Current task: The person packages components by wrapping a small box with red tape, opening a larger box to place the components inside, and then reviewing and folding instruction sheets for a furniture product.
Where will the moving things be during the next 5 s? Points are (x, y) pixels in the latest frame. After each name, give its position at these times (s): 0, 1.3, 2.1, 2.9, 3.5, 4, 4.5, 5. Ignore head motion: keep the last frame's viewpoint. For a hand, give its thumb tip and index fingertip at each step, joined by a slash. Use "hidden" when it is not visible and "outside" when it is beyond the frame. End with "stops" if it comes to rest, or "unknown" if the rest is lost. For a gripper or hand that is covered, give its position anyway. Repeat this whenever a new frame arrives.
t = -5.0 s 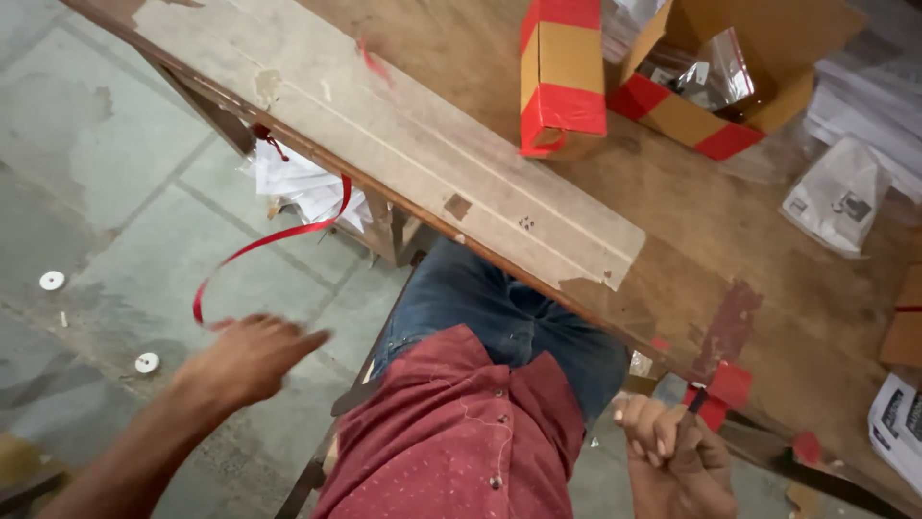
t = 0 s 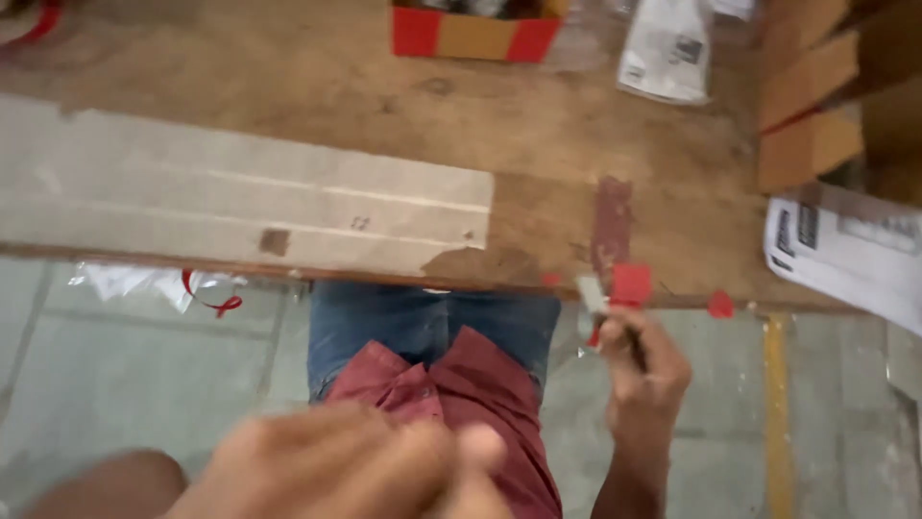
open cardboard box with red tape: (478, 26) outside (403, 65) (418, 95) (391, 122) (396, 138) stops
clear bag of hardware: (475, 7) (475, 7) (389, 72) (394, 118) (422, 123) (398, 116) stops
thin metal cutter blade: (595, 298) (686, 221) stops
left hand: (444, 455)/(453, 462) (388, 68)/(391, 28) (361, 171)/(363, 151) (377, 174)/(386, 116) (389, 184)/(374, 120) (620, 247)/(648, 220) (767, 281)/(792, 273) (737, 266)/(758, 252)
right hand: (609, 327)/(607, 319) (459, 82)/(442, 64) (449, 85)/(443, 61) (435, 176)/(392, 152) (498, 184)/(498, 143) (865, 318)/(880, 306) (915, 305)/outside (905, 304)/outside

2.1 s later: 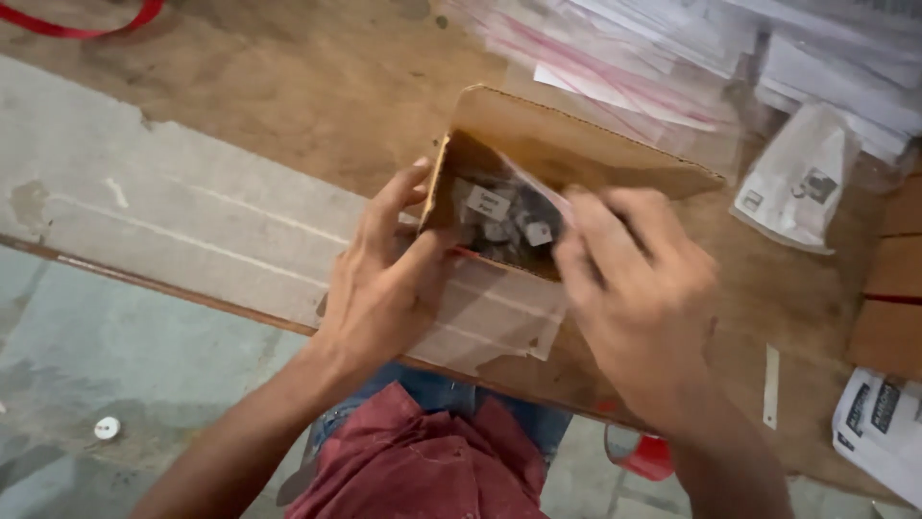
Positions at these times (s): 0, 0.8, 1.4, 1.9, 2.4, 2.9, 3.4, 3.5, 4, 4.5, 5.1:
open cardboard box with red tape: (526, 202) (528, 202) (484, 203) (484, 215) stops
clear bag of hardware: (507, 216) (490, 205) (522, 228) (497, 212) stops
open brown cardboard box with parts: (889, 339) (889, 339) (889, 339) (889, 339) (889, 339) (889, 339) (889, 339) (889, 339) outside outside outside
left hand: (436, 253)/(445, 236) (454, 262)/(483, 213) (463, 268)/(466, 204) (723, 485)/(781, 504) (861, 480)/(896, 480) (823, 421)/(855, 416) (826, 420)/(855, 420) (823, 419)/(859, 424) (837, 413)/(867, 417) (865, 410)/outside (878, 412)/outside
right hand: (572, 221)/(575, 194) (516, 267)/(476, 229) (603, 393)/(621, 361) outside outside outside outside outside outside outside outside

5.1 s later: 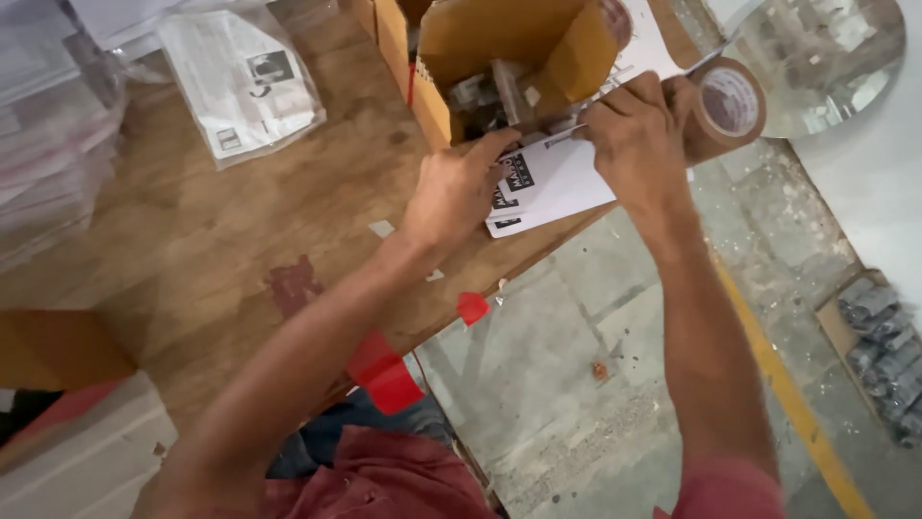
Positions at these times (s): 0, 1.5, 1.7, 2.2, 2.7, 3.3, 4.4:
open brown cardboard box with parts: (507, 75) (428, 104) stops
bookcase instruction sheet: hidden (196, 399) (199, 434) (269, 324) (327, 241) (279, 148) (279, 148)
bookcase instruction sheet: hidden (177, 407) (128, 492) (349, 304) (612, 362) (481, 335) (143, 420)
left hand: (503, 168)/(511, 135) (194, 512)/(250, 419) (169, 518)/(229, 459) (195, 338)/(169, 310) (249, 269)/(225, 206) (277, 473)/(184, 406) (73, 474)/(68, 441)
right hand: (591, 129)/(586, 128) (240, 513)/(189, 461) outside/(144, 486) (443, 379)/(457, 361) (719, 400)/(705, 384) (564, 406)/(569, 380) (194, 375)/(191, 332)

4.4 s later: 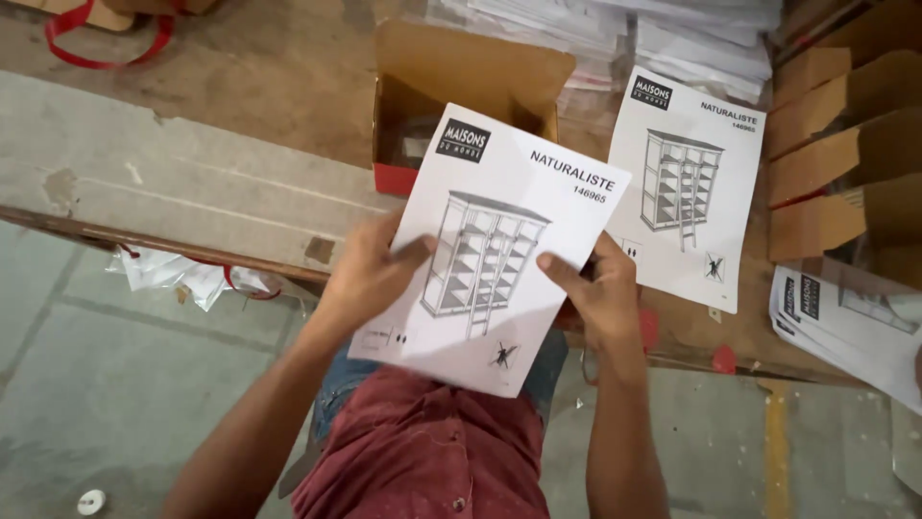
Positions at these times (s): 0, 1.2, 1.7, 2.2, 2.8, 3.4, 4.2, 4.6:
bookcase instruction sheet: (483, 252) (455, 260) (449, 264) (446, 264) (438, 236) (447, 227) (440, 237) (451, 247)
left hand: (430, 242)/(433, 221) (333, 260)/(322, 240) (356, 294)/(374, 285) (362, 291)/(374, 284) (364, 289)/(374, 285) (440, 223)/(399, 167) (402, 232)/(375, 180) (401, 225)/(386, 206)
right hand: (541, 258)/(554, 233) (519, 267)/(482, 232) (512, 269)/(471, 237) (522, 259)/(471, 224) (405, 257)/(373, 194) (404, 245)/(400, 191) (492, 201)/(498, 161) (512, 221)/(519, 198)

